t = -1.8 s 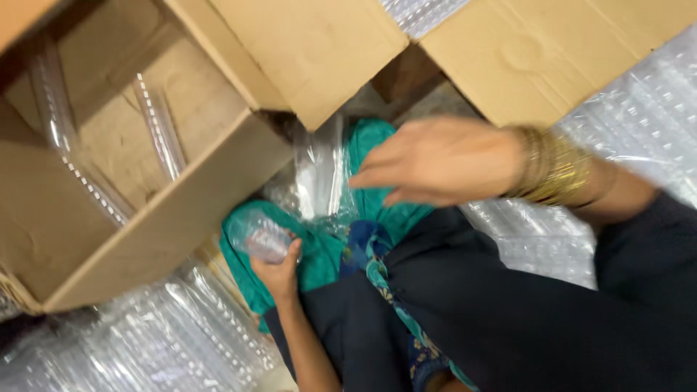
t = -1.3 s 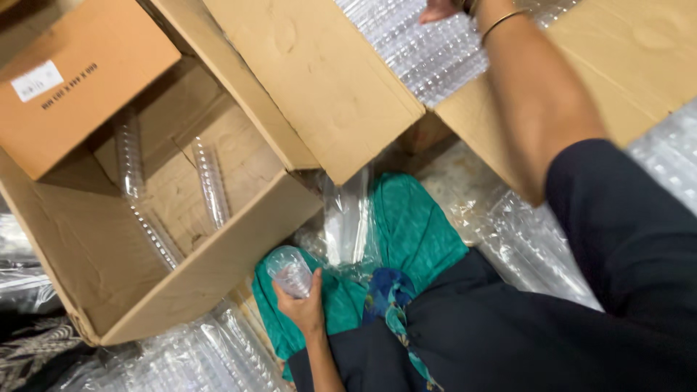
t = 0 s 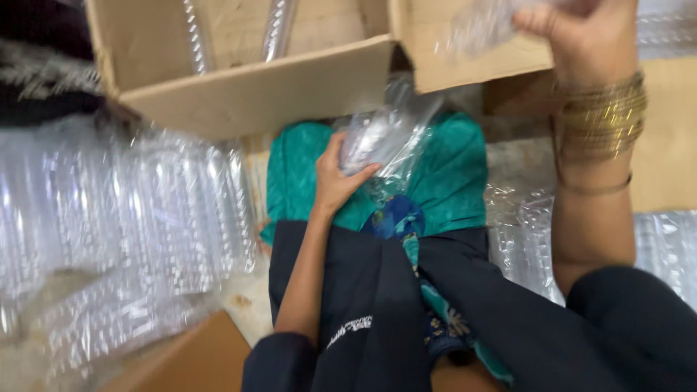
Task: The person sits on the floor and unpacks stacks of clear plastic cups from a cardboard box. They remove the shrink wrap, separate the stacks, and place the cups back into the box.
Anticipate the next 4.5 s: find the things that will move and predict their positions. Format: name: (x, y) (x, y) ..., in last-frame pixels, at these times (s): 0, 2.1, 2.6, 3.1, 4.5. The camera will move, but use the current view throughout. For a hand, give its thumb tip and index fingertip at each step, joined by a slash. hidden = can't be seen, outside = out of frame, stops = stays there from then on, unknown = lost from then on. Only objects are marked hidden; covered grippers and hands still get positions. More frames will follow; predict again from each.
short stack of clear plastic cups: (368, 144) (387, 169) (390, 165) (394, 161) (398, 155)
stack of clear plastic cups: hidden (453, 123) (450, 124) (450, 121) (481, 102)
left hand: (378, 167)/(353, 137) (359, 189)/(365, 157) (366, 185)/(371, 154) (374, 179)/(378, 148) (388, 160)/(395, 129)

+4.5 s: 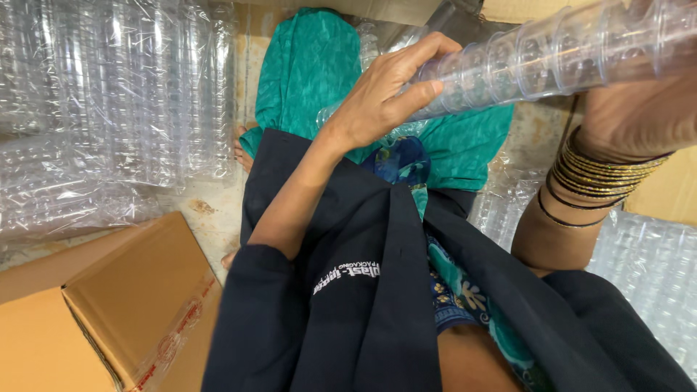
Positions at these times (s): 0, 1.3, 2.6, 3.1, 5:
short stack of clear plastic cups: (436, 89) (411, 77) (338, 58) (355, 67) hidden
stack of clear plastic cups: (583, 49) (569, 40) (439, 49) stops
left hand: (439, 90)/(452, 53) (424, 41)/(468, 20) outside outside (366, 65)/(358, 55)
right hand: outside/(694, 6) (584, 60)/(617, 13) (377, 143)/(342, 132) (397, 129)/(367, 125) outside

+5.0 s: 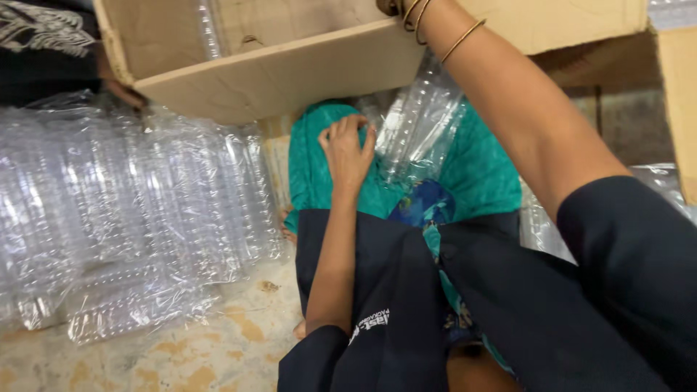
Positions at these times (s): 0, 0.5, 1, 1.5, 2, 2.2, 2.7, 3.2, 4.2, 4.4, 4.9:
stack of clear plastic cups: (414, 118) (418, 115) (414, 123) (462, 127) (454, 129) (455, 130) (461, 135) (459, 142) (453, 145) (450, 144) (454, 149)
left hand: (373, 129)/(364, 123) (408, 180)/(382, 131) (373, 190)/(359, 151) (382, 186)/(364, 152) (393, 178)/(382, 147) (391, 175)/(386, 144) (400, 172)/(397, 138) (410, 166)/(408, 135) (427, 153)/(426, 122) (436, 148)/(430, 118) (449, 144)/(446, 111)
right hand: (354, 6)/(361, 10) (438, 77)/(442, 67) (451, 68)/(448, 65) (539, 92)/(555, 72) (534, 89)/(534, 46) (535, 90)/(534, 46) (531, 101)/(531, 56) (521, 113)/(526, 63) (504, 123)/(514, 65) (501, 123)/(511, 65) (530, 121)/(513, 70)

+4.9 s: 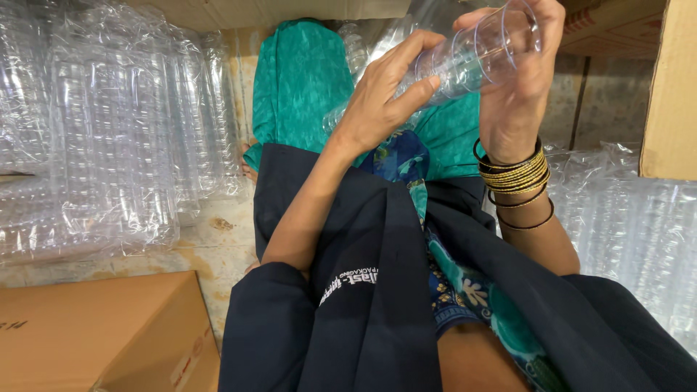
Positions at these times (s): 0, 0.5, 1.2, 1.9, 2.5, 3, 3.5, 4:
stack of clear plastic cups: (446, 71) (445, 70) (427, 80) (361, 54) (319, 31) (348, 63) (344, 72) (366, 125)
left hand: (436, 83)/(440, 47) (457, 73)/(454, 33) (448, 71)/(469, 21) (356, 24)/outside outside outside outside (382, 42)/(398, 37)
right hand: (531, 61)/(524, 2) (542, 53)/(517, 8) (473, 78)/outside (454, 57)/(452, 54) (352, 119)/(359, 73) (395, 130)/(372, 119) (392, 122)/(362, 132) (393, 58)/(394, 44)

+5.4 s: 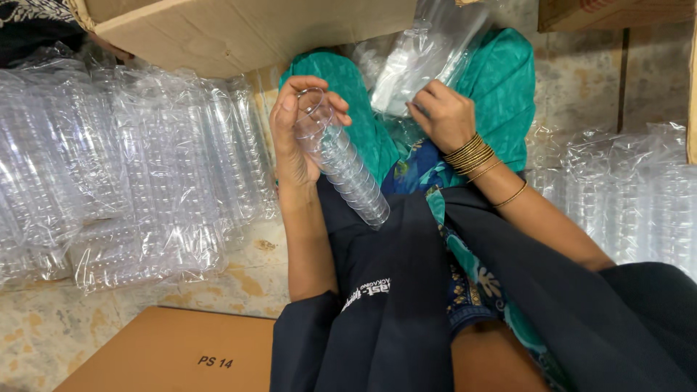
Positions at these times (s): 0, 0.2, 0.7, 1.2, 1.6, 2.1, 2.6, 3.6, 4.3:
stack of clear plastic cups: (341, 161) (342, 163) (347, 161) (363, 162) (370, 163) (368, 156) (375, 162) (442, 140) outside
single clear plastic cup: hidden hidden hidden hidden hidden hidden (432, 5) (487, 92) hidden
left hand: (287, 97)/(318, 86) (286, 98)/(318, 85) (290, 100)/(329, 87) (311, 117)/(371, 104) (348, 131)/(383, 97) (348, 124)/(379, 87) (360, 129)/(391, 89) (408, 210)/(397, 154) outside
right hand: (411, 104)/(422, 104) (426, 82)/(438, 86) (424, 47)/(418, 53) (422, 13)/outside (423, 0)/outside outside (417, 31)/outside (482, 122)/(475, 68) (434, 75)/(434, 62)

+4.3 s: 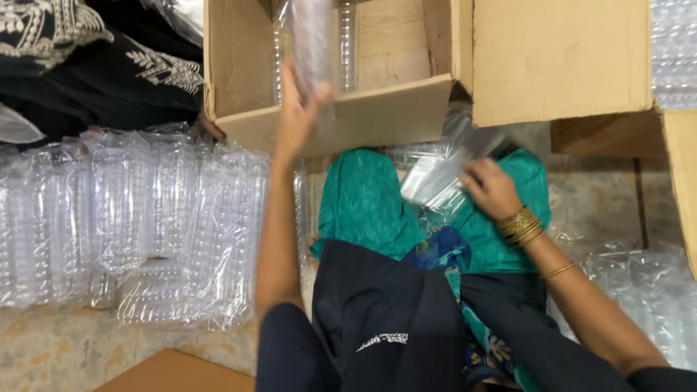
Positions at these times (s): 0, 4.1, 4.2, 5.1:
long stack of clear plastic cups: hidden (526, 180) (514, 184) (510, 191)
left hand: (331, 87)/(304, 54) (444, 247)/(429, 206) (442, 248)/(426, 206) (427, 234)/(436, 209)

